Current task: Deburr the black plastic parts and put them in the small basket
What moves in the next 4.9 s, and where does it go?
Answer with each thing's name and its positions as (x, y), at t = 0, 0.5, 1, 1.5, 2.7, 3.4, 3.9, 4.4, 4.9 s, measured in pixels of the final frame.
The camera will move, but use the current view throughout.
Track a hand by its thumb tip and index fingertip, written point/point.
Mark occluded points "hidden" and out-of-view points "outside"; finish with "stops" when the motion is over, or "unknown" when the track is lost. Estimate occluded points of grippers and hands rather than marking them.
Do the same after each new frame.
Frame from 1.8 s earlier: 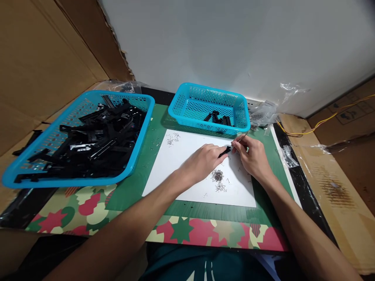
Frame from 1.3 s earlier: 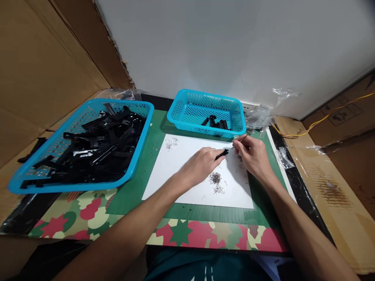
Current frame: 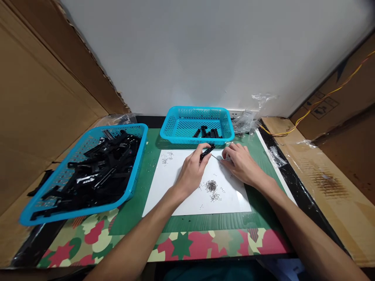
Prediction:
thin metal deburring tool: (217, 159) (218, 158) (217, 163) (216, 171) (216, 171) (216, 171) (216, 171) (214, 169) (235, 153)
black plastic part: (206, 152) (208, 151) (218, 155) (215, 149) (219, 159) (220, 160) (218, 153) (212, 148) (217, 156)
left hand: (210, 154)/(211, 149) (212, 155)/(214, 155) (219, 162)/(220, 167) (214, 157)/(220, 159) (217, 168)/(222, 153) (218, 171)/(224, 156) (218, 163)/(224, 153) (211, 158)/(213, 148) (216, 163)/(219, 160)
right hand: (221, 160)/(223, 161) (221, 163)/(219, 166) (219, 163)/(221, 156) (225, 155)/(225, 158) (225, 169)/(222, 172) (225, 168)/(221, 172) (226, 161)/(228, 164) (217, 168)/(218, 172) (235, 154)/(235, 155)

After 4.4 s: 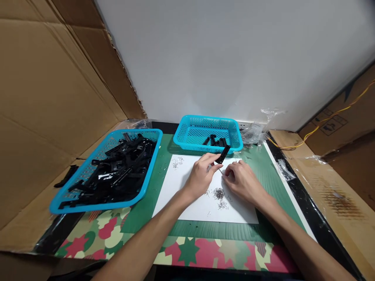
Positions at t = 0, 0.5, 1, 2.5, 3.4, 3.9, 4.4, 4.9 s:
thin metal deburring tool: (223, 175) (245, 161) (233, 173) (232, 170) (234, 168) (237, 164) (232, 160) (231, 160)
black plastic part: (223, 155) (226, 163) (229, 168) (230, 169) (228, 169) (229, 170) (227, 173) (228, 173)
left hand: (221, 164)/(223, 155) (225, 170)/(228, 167) (227, 176)/(231, 174) (226, 175)/(229, 177) (226, 172)/(230, 171) (226, 175)/(227, 172) (227, 177)/(227, 176) (229, 176)/(226, 178)
right hand: (225, 175)/(227, 179) (244, 163)/(244, 163) (231, 175)/(228, 175) (230, 175)/(234, 180) (231, 169)/(229, 171) (236, 162)/(229, 163) (229, 164)/(230, 165) (227, 165)/(232, 172)

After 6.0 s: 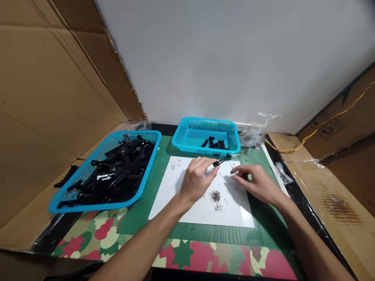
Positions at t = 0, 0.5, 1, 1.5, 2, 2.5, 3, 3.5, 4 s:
thin metal deburring tool: (235, 173) (238, 170) (249, 172) (245, 180) (244, 182) (240, 176) (238, 174) (236, 176) (235, 177)
black plastic part: (221, 161) (204, 139) hidden hidden hidden hidden hidden hidden hidden
black plastic part: hidden hidden hidden hidden (120, 146) (219, 161) (229, 180) (226, 179) (226, 176)
left hand: (218, 167)/(218, 161) (206, 141)/(206, 138) (149, 145)/(151, 147) (139, 169)/(139, 166) (135, 140)/(140, 139) (223, 161)/(218, 154) (234, 176)/(233, 179) (230, 175)/(231, 178) (230, 178)/(233, 175)
right hand: (233, 174)/(231, 175) (238, 172)/(230, 165) (251, 173)/(247, 174) (246, 181)/(243, 182) (238, 187)/(237, 189) (237, 180)/(239, 186) (235, 175)/(235, 177) (234, 177)/(233, 179) (236, 178)/(235, 180)

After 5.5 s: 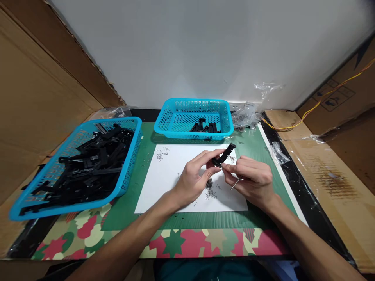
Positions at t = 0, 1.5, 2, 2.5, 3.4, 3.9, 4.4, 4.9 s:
thin metal deburring tool: (236, 183) (214, 163) (206, 151) (206, 158) (229, 163) (218, 182) stops
black plastic part: (224, 155) (211, 160) (208, 163) (207, 163) (209, 153) (210, 150) (215, 153) (216, 154)
left hand: (218, 168)/(225, 150) (209, 164)/(211, 160) (210, 166)/(213, 165) (210, 164)/(211, 168) (204, 155)/(204, 154) (207, 155)/(210, 153) (214, 160)/(217, 162) (216, 163)/(219, 164)
right hand: (226, 169)/(223, 177) (219, 156)/(214, 157) (205, 154)/(210, 153) (209, 155)/(211, 160) (225, 163)/(225, 160) (236, 172)/(232, 174) (241, 177)/(238, 181) (234, 169)/(231, 168)

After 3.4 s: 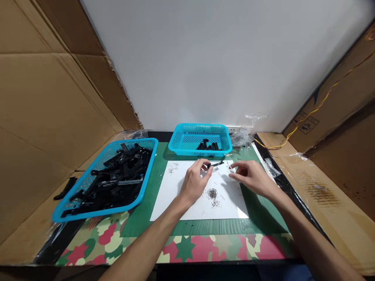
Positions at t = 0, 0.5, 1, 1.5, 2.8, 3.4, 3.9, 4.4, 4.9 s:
thin metal deburring tool: (231, 170) (224, 186) stops
black plastic part: (215, 165) (215, 162) (220, 164) (221, 165) (220, 164) (218, 164) (220, 165) stops
left hand: (211, 167)/(211, 166) (213, 166)/(216, 165) (219, 170)/(222, 172) (221, 172)/(224, 174) (218, 170)/(222, 173) (218, 170)/(221, 173) (218, 171)/(222, 174) (223, 171)/(225, 175) (226, 173)/(223, 179)
right hand: (228, 173)/(228, 171) (237, 181)/(235, 183) (242, 185)/(240, 189) (235, 176)/(233, 177) (238, 171)/(237, 174) (237, 171)/(236, 173) (238, 168)/(238, 171) (230, 170)/(230, 172) (227, 174)/(222, 173)

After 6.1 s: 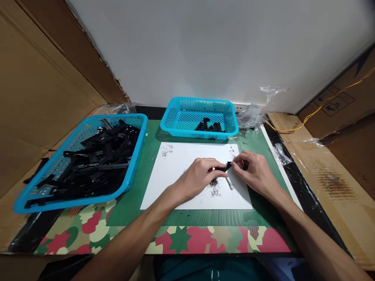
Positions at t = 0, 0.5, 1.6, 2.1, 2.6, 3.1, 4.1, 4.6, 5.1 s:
thin metal deburring tool: (229, 182) (229, 182) (242, 159) (233, 151) (233, 153) (233, 153) (253, 157) (246, 167) (246, 167)
black plastic part: (223, 167) (222, 168) (214, 162) (220, 164) (220, 165) (222, 165) (204, 117) hidden hidden
left hand: (225, 172)/(231, 172) (223, 174)/(229, 168) (211, 165)/(219, 161) (216, 168)/(223, 164) (219, 172)/(225, 167) (220, 172)/(226, 169) (207, 123)/(206, 119) (189, 122)/(189, 117) (83, 157)/(86, 155)
right hand: (233, 163)/(233, 168) (232, 164)/(234, 170) (236, 166)/(236, 171) (229, 155)/(230, 159) (231, 157)/(230, 160) (231, 158)/(231, 163) (253, 159)/(259, 166) (240, 210)/(228, 193) (243, 196)/(233, 189)

